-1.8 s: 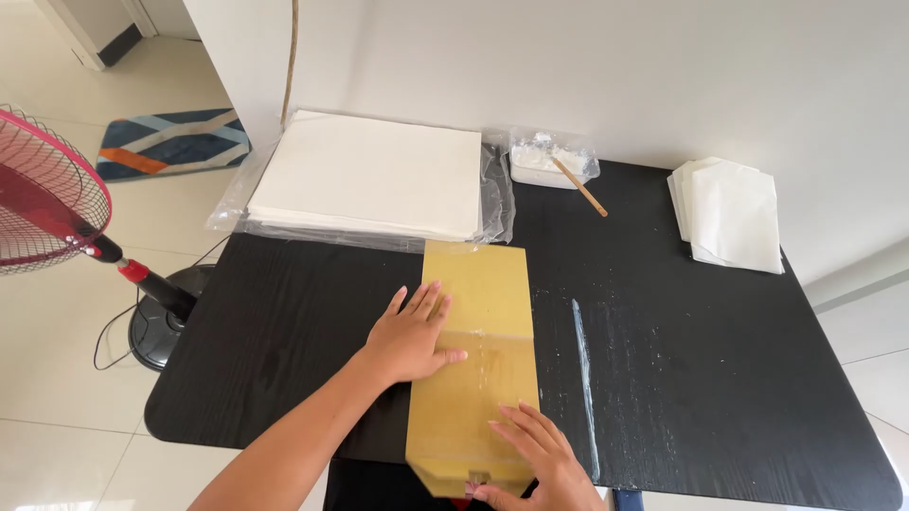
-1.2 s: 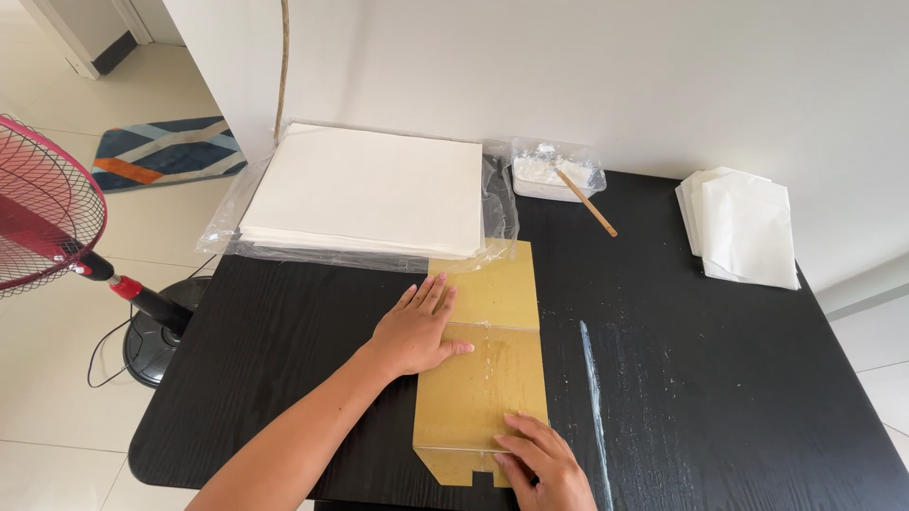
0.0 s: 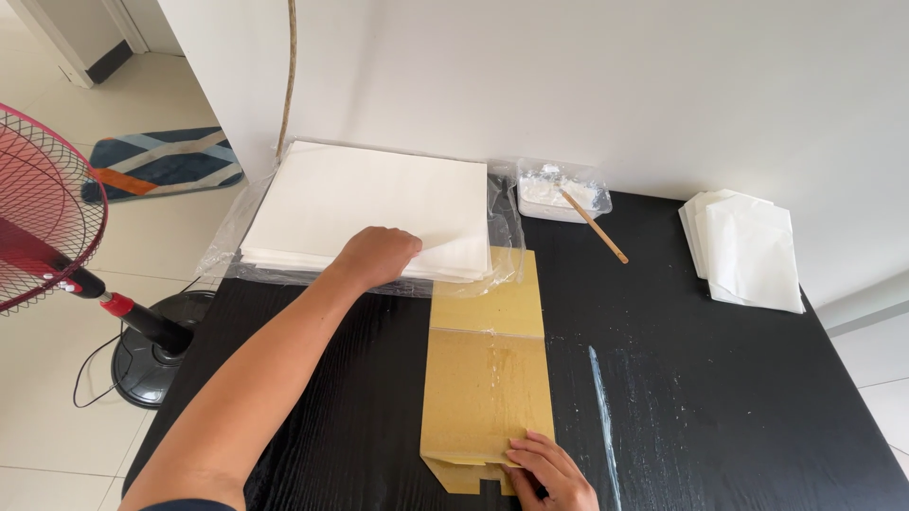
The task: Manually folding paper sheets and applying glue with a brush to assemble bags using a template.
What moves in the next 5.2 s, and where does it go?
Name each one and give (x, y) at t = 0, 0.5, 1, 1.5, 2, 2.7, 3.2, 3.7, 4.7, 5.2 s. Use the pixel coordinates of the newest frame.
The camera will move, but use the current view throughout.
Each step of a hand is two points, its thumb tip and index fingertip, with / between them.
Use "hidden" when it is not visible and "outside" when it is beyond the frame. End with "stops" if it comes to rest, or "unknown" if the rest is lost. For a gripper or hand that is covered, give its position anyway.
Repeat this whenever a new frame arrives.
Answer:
yellow cardboard template: (487, 363) (488, 364) (493, 364) (470, 388) (479, 377) (475, 371) (473, 366) (476, 365) (468, 369) (468, 368)
white paper sheet: (374, 207) (360, 266) (307, 433) (403, 441) (410, 438) (440, 433) (447, 434) (451, 435) stops
left hand: (387, 254)/(393, 261) (359, 310)/(347, 311) outside (350, 473)/(345, 420) (419, 493)/(356, 419) (389, 460)/(377, 407) (393, 459)/(386, 407) stops
right hand: (509, 467)/(506, 455) (512, 466)/(509, 450) (541, 428)/(547, 420) (493, 473)/(493, 471) (498, 466)/(501, 464) (501, 469)/(502, 470) (499, 462)/(500, 466) (505, 462)/(506, 468) stops

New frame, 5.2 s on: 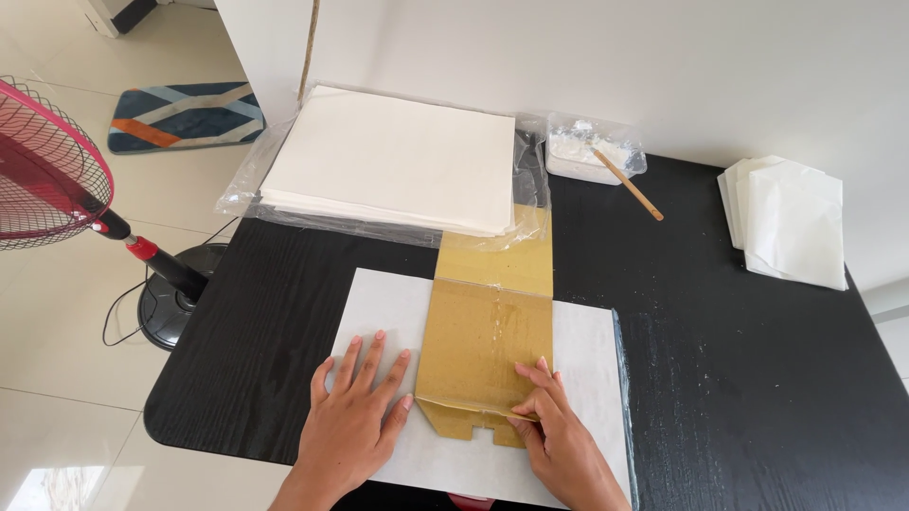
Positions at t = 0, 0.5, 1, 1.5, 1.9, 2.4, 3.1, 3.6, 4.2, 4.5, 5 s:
white paper sheet: (473, 386) (473, 385) (472, 386) (473, 383) (476, 385) (475, 384) (498, 394) stops
left hand: (410, 401)/(410, 354) (413, 401)/(409, 355) (414, 401)/(409, 354) (414, 401)/(410, 354) (416, 401)/(409, 354) (393, 463)/(336, 363) (416, 382)/(415, 324) (496, 367)/(456, 311) (509, 360)/(479, 300) (517, 372)/(482, 301) (519, 374)/(489, 304)
right hand: (516, 417)/(522, 426) (533, 422)/(527, 423) (532, 424)/(525, 404) (533, 419)/(533, 422) (530, 423)/(534, 430) (495, 451)/(522, 383) (518, 438)/(508, 403) (517, 436)/(518, 398) (519, 438)/(524, 384) (520, 431)/(516, 381) (540, 399)/(528, 372)

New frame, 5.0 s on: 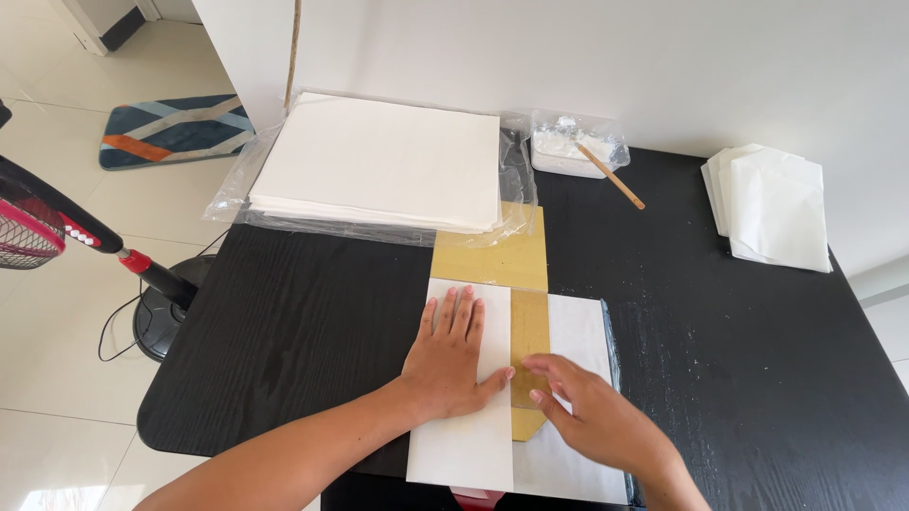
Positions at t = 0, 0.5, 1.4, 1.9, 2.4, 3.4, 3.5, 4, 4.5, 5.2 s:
left hand: (513, 369)/(481, 301) (512, 390)/(490, 313) (487, 401)/(480, 303) (485, 399)/(483, 304) (498, 392)/(485, 305) (520, 393)/(512, 315) (522, 390)/(508, 314) (513, 384)/(528, 320) (513, 397)/(525, 323) (512, 402)/(511, 307)
right hand: (532, 392)/(521, 366) (496, 323)/(532, 328) (492, 323)/(548, 282) (557, 318)/(591, 299) (536, 326)/(537, 357) (537, 333)/(522, 346) (544, 342)/(532, 340) (548, 427)/(548, 364) (547, 491)/(542, 411) (549, 332)/(546, 296)

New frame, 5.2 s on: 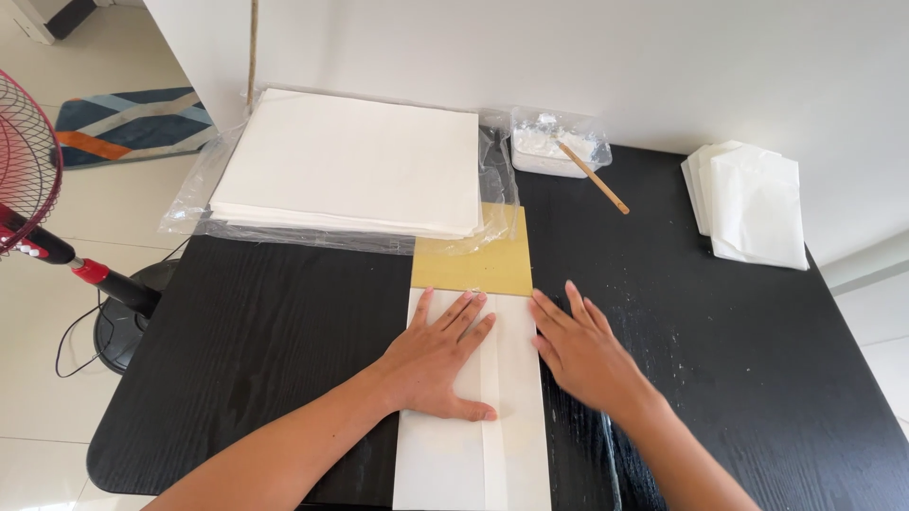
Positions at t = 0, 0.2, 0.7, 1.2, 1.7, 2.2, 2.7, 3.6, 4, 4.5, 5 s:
white paper sheet: (472, 397) (473, 395) (471, 396) (488, 398) (494, 402) (486, 399) (489, 397) (501, 393) (503, 388) (499, 390) (500, 365)
left hand: (497, 417)/(493, 316) (497, 415)/(494, 313) (500, 384)/(491, 298) (501, 402)/(501, 320) (570, 370)/(574, 310) (575, 394)/(571, 360) (570, 408)/(580, 349) (570, 413)/(588, 373) (577, 419)/(581, 373) (571, 406)/(587, 375) (573, 404)/(591, 373)
right hand: (534, 340)/(529, 302) (528, 448)/(542, 353) (499, 499)/(516, 415) (602, 446)/(594, 400) (599, 378)/(608, 343) (573, 396)/(578, 357) (580, 469)/(603, 428) (614, 456)/(612, 428) (831, 459)/(814, 441) (672, 215)/(680, 179) (584, 190)/(588, 161)

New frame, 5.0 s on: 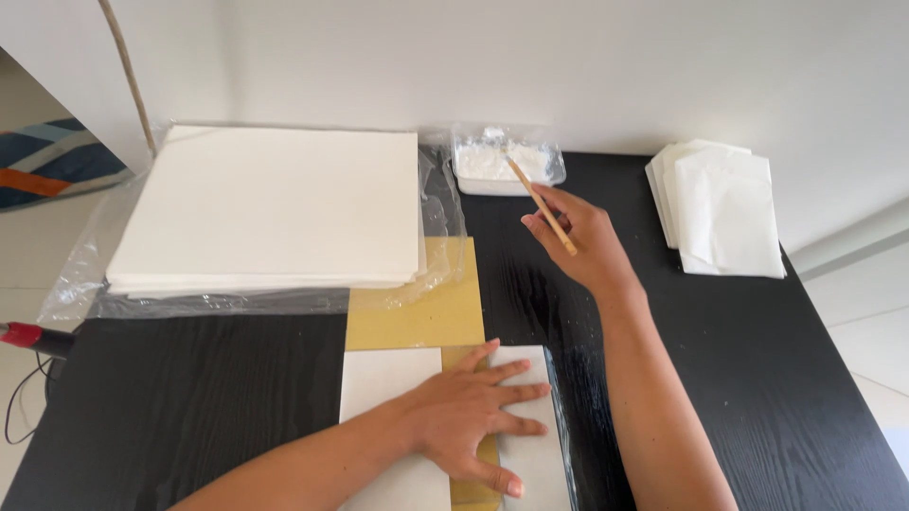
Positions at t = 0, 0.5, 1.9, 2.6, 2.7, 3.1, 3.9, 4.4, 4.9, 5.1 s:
white paper sheet: (440, 440) (440, 412) (438, 406) (439, 445) (437, 453) (439, 474) (438, 462) stops
wooden-handled glue brush: (538, 202) (565, 182) (592, 180) (723, 204) (737, 247) (765, 406) (689, 384) (678, 374) (680, 378) (674, 372)
left hand: (517, 496)/(548, 433) (509, 466)/(547, 438) (511, 452)/(541, 436) (514, 496)/(542, 436) (513, 496)/(543, 430) (524, 490)/(534, 407) (523, 479)/(540, 402) (526, 478)/(532, 393) stops
right hand: (527, 224)/(531, 189) (559, 184)/(553, 175) (592, 173)/(582, 176) (784, 191)/(733, 207) (812, 232)/(757, 245) (759, 381)/(722, 373) (642, 368)/(631, 368) (639, 364)/(625, 373) (635, 358)/(626, 365) (632, 356)/(622, 363)

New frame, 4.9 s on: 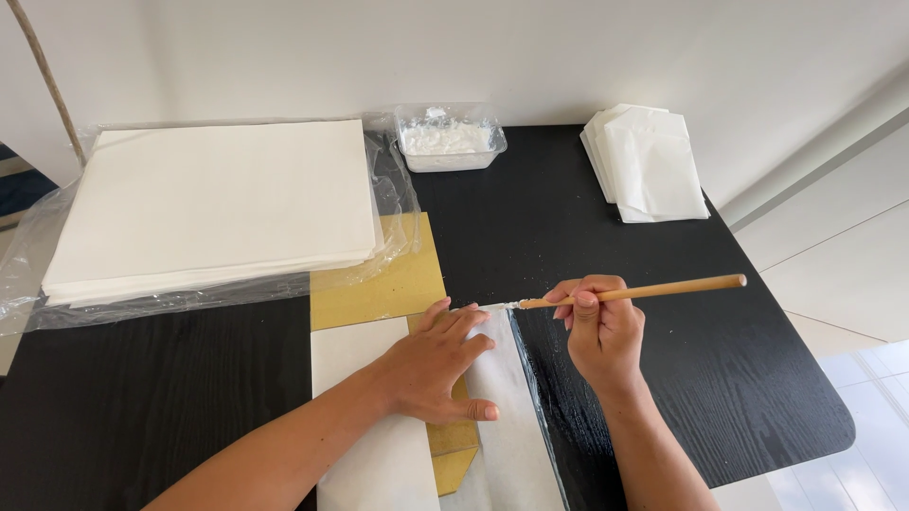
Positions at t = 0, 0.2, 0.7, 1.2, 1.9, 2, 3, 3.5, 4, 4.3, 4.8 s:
wooden-handled glue brush: (619, 294) (614, 290) (619, 292) (617, 287) (624, 290) (640, 292) (621, 287) (620, 280) (637, 282) (609, 282) (624, 281)
right hand: (582, 288)/(575, 297) (579, 287)/(572, 297) (580, 287)/(574, 297) (581, 284)/(572, 296) (592, 286)/(576, 306) (597, 283)/(584, 299) (600, 282)/(578, 303) (605, 278)/(581, 298) (610, 276)/(585, 297) (596, 276)/(574, 300) (610, 276)/(586, 300)

